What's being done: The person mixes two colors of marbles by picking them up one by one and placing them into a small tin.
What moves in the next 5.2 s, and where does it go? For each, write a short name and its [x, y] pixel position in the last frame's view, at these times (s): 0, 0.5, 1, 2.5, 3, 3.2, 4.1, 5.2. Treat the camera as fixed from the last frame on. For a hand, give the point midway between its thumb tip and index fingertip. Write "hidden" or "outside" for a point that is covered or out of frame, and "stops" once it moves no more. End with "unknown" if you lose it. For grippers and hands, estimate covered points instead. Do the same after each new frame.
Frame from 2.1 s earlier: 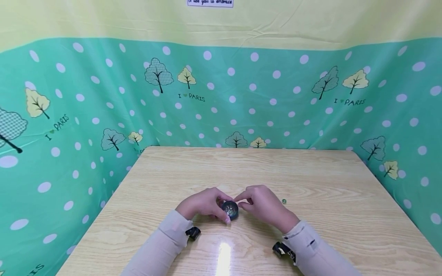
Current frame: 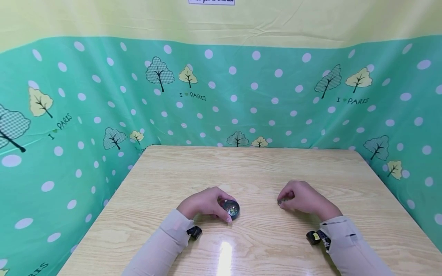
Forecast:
small round tin: [231, 209] [231, 209] [231, 210] [239, 212] stops
small glass marble: [280, 202] [279, 202] [275, 198] [261, 202] [256, 205] [255, 205] [249, 208] hidden
left hand: [232, 215] [231, 215] [232, 215] [241, 218] stops
right hand: [278, 205] [278, 204] [274, 202] [259, 205] [254, 208] [252, 209] [248, 211] [281, 209]

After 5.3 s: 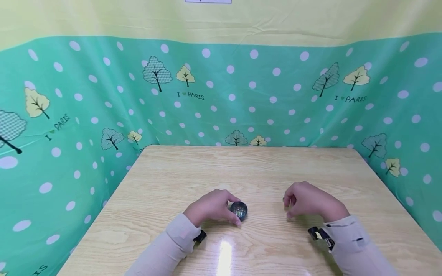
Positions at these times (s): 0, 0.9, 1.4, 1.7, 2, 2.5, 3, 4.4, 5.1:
small glass marble: hidden [261, 202] [248, 207] hidden hidden hidden hidden hidden hidden
right hand: [286, 216] [258, 207] [247, 208] [243, 207] [246, 204] [256, 202] [269, 200] [283, 204] [278, 205]

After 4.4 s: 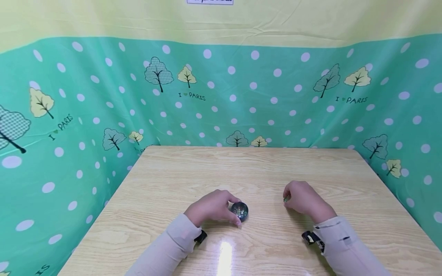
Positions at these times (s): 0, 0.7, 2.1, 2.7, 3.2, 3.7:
green glass marble: [285, 199] hidden [257, 202] [250, 205] [246, 207] hidden
right hand: [283, 204] [278, 206] [254, 204] [248, 207] [244, 209] [242, 208]

